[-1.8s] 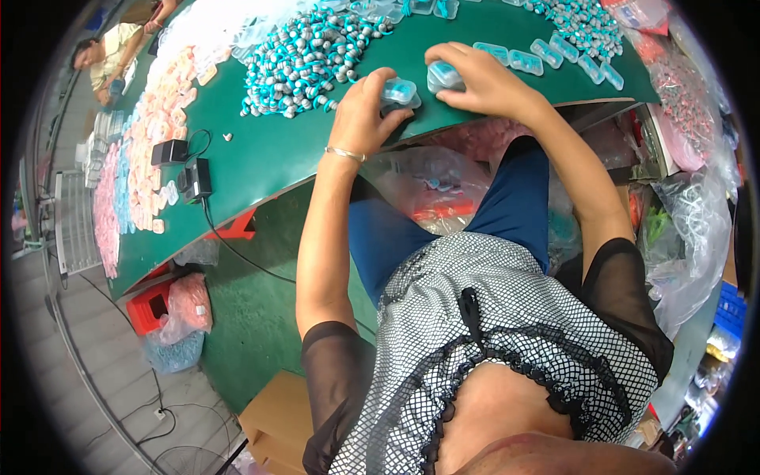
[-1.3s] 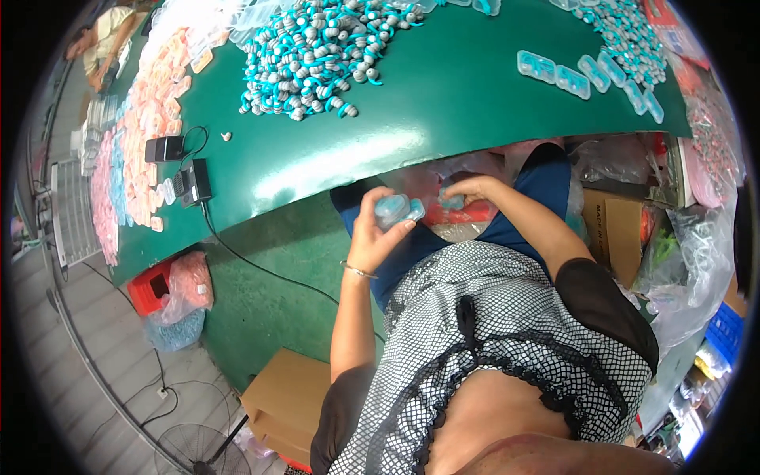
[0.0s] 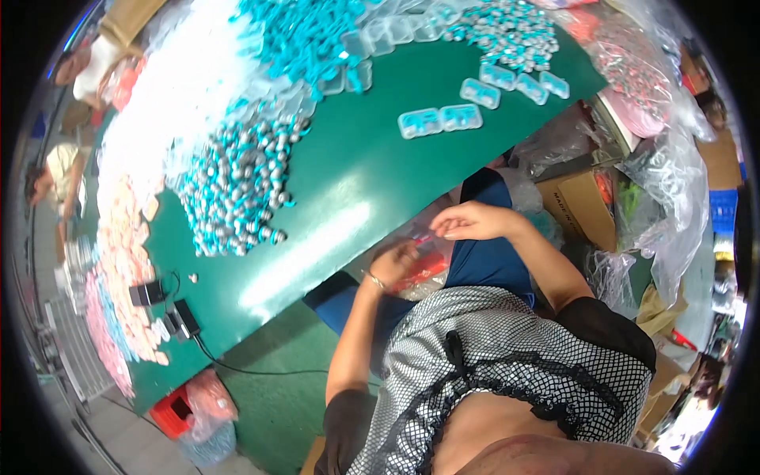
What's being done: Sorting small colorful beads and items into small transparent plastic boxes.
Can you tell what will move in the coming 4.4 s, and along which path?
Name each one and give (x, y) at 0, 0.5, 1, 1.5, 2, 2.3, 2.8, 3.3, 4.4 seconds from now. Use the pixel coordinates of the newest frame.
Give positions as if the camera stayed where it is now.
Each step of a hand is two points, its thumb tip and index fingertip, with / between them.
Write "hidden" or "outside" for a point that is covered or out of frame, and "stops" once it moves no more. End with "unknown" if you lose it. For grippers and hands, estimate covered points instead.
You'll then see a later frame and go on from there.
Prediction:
stack of filled clear boxes: (419, 122) (419, 117) (459, 119) (497, 79) (498, 85) (493, 96) (394, 266) hidden hidden
stack of filled clear boxes: (480, 93) (472, 93) (488, 103) (523, 83) (548, 74) (536, 84) (449, 215) (405, 250) hidden
left hand: (415, 254)/(413, 248) (416, 129)/(421, 96) (458, 133)/(459, 94) (495, 93)/(498, 63) (485, 95)/(489, 76) (474, 104)/(478, 88) (407, 280)/(398, 248) (387, 260)/(377, 256) (357, 284)/(350, 268)
right hand: (448, 237)/(436, 228) (479, 106)/(472, 83) (491, 114)/(488, 88) (523, 94)/(527, 67) (545, 86)/(551, 55) (533, 93)/(538, 62) (452, 234)/(437, 194) (406, 262)/(400, 244) (418, 263)/(404, 255)

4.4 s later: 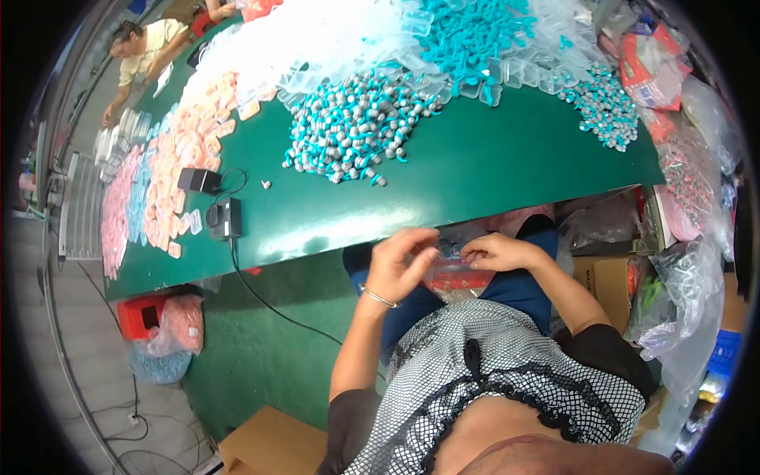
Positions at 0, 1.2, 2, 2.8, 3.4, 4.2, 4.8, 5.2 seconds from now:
bunch of empty clear boxes: hidden (378, 35) (356, 33) (335, 61) (366, 47) (371, 53) (448, 60) (463, 85)
left hand: (431, 251)/(432, 235) (492, 144)/(491, 133) (499, 153)/(501, 153) (499, 159)/(502, 157) (508, 162)/(510, 157) (499, 159)/(500, 154) (490, 145)/(492, 139) (494, 170)/(500, 164)
right hand: (473, 267)/(463, 256) (375, 42)/(375, 21) (366, 29)/(359, 19) (246, 72)/(240, 56) (348, 41)/(360, 30) (335, 52)/(340, 36) (402, 44)/(400, 18) (436, 57)/(428, 25)

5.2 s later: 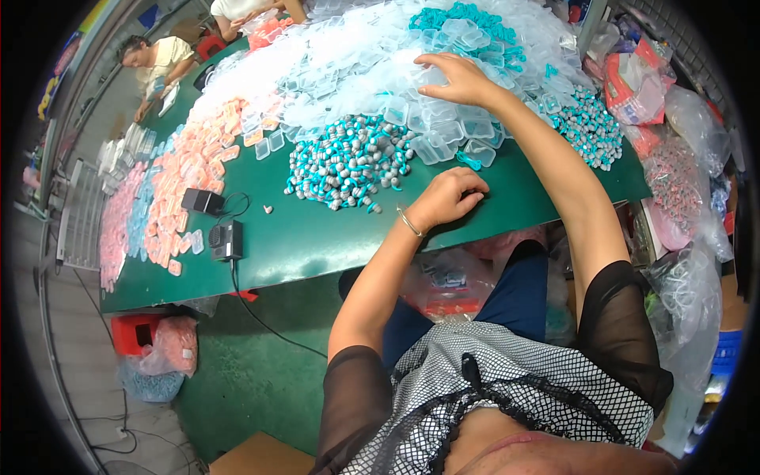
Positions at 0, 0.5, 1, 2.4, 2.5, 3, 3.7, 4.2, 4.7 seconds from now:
bunch of empty clear boxes: (449, 116) (467, 131) (493, 147) stops
clear hinged plastic box: hidden hidden (429, 174) (421, 192) (410, 198) (357, 238) (345, 238) (319, 241) (318, 244)
clear hinged plastic box: hidden hidden (457, 182) (449, 198) (442, 203) (429, 206) (388, 231) (349, 239) (347, 239)
left hand: (478, 196)/(484, 190) (425, 172)/(426, 152) (443, 204)/(442, 192) (435, 215)/(436, 209) (429, 217)/(428, 211) (375, 249)/(370, 246) (352, 263)/(345, 254) (325, 264)/(316, 250) (386, 241)/(384, 231)
right hand: (423, 90)/(416, 59) (448, 127)/(452, 106) (486, 188)/(485, 177) (457, 199)/(451, 188) (451, 201)/(443, 192) (430, 220)/(426, 210) (403, 253)/(399, 247) (363, 261)/(353, 253) (483, 204)/(482, 195)

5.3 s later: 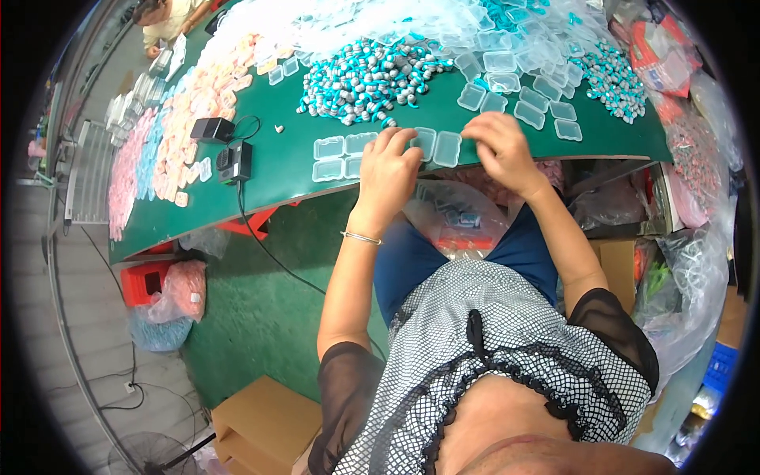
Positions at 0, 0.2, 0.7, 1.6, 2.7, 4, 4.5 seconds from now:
clear hinged plastic box: (435, 146) (435, 145) (415, 144) (397, 139) (392, 150) stops
clear hinged plastic box: (482, 101) (478, 101) (472, 108) (438, 138) (426, 131) (431, 141) (431, 141)
clear hinged plastic box: hidden hidden hidden (482, 74) (465, 137) (455, 131) (457, 130)
clear hinged plastic box: (565, 120) (565, 120) (565, 120) (565, 120) (563, 120) (506, 126) (506, 132)
left hand: (417, 160)/(419, 155) (428, 166)/(426, 160) (431, 165)/(424, 150) (429, 167)/(427, 152) (463, 166)/(462, 148) (503, 155)/(508, 151) (504, 158)/(506, 154)
right hand: (481, 142)/(469, 135) (486, 123)/(484, 107) (472, 122)/(470, 112) (479, 83)/(474, 74) (564, 137)/(564, 127) (525, 130)/(524, 107) (514, 105)/(512, 90)

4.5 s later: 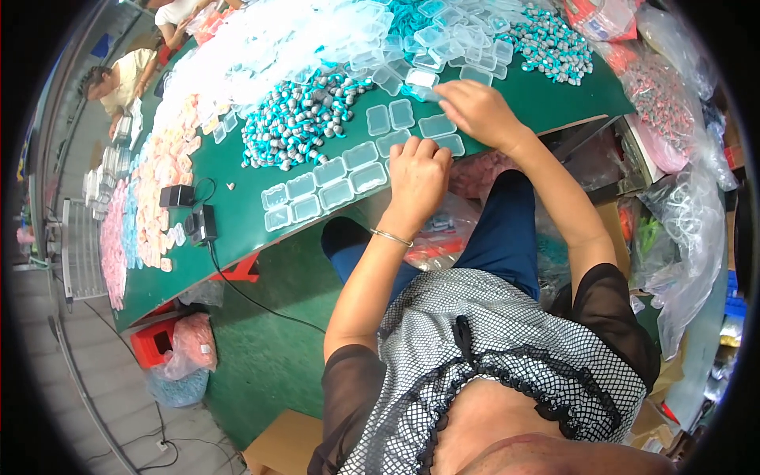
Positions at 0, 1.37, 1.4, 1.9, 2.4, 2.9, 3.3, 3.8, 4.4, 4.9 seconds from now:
clear hinged plastic box: (442, 134) (430, 126) (428, 127) (434, 131) (441, 136) stops
clear hinged plastic box: (424, 84) (476, 123) (476, 123) (476, 123) (476, 123) hidden hidden hidden (465, 118) (474, 117)
clear hinged plastic box: hidden (526, 115) (524, 116) (505, 117) stops
clear hinged plastic box: (389, 116) (389, 116) (389, 116) (389, 116) (391, 108) (501, 99) (538, 99) (532, 108) (535, 106) (538, 104)
clear hinged plastic box: hidden hidden hidden hidden hidden hidden (460, 82) (460, 82) (459, 82) (522, 78)
left hand: (446, 162)/(447, 157) (479, 146)/(474, 137) (478, 147)/(474, 137) (469, 141)/(461, 119) (397, 117)/(384, 95) (487, 117)/(493, 99) (517, 123)/(529, 112) (505, 141)/(503, 112) (514, 145)/(519, 116) (503, 120)/(500, 99)
right hand: (444, 104)/(438, 90) (534, 130)/(539, 109) (530, 136)/(534, 113) (506, 136)/(515, 114) (516, 125)/(518, 109) (500, 112)/(499, 86) (550, 118)/(551, 104) (538, 120)/(541, 111) (471, 86)/(466, 60) (534, 95)/(534, 88)

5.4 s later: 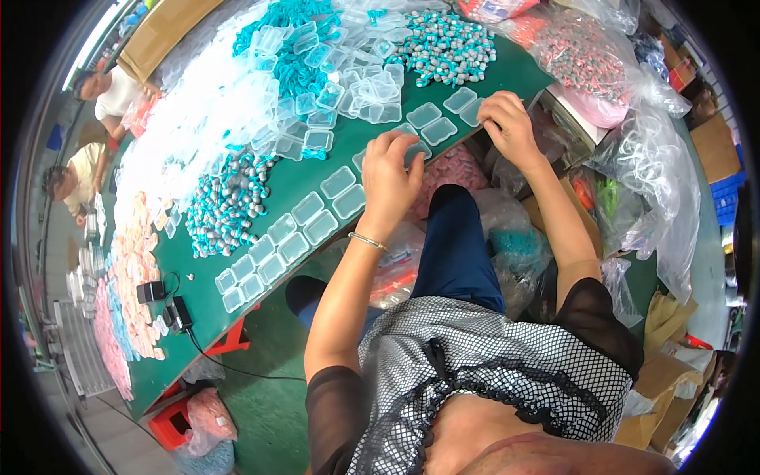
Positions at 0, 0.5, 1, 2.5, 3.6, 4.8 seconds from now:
clear hinged plastic box: (465, 106) (461, 125) (474, 157) (454, 108) stops
clear hinged plastic box: hidden hidden hidden (374, 88) (478, 103) (482, 95)
left hand: (420, 155)/(415, 139) (459, 132)/(449, 113) (455, 140)/(463, 128) (397, 174)/(394, 161) (440, 143)/(441, 132) (391, 180)/(394, 167)
right hand: (485, 121)/(483, 115) (477, 146)/(469, 130) (501, 155)/(492, 148) (371, 101)/(376, 73) (494, 127)/(492, 119) (505, 112)/(494, 104)

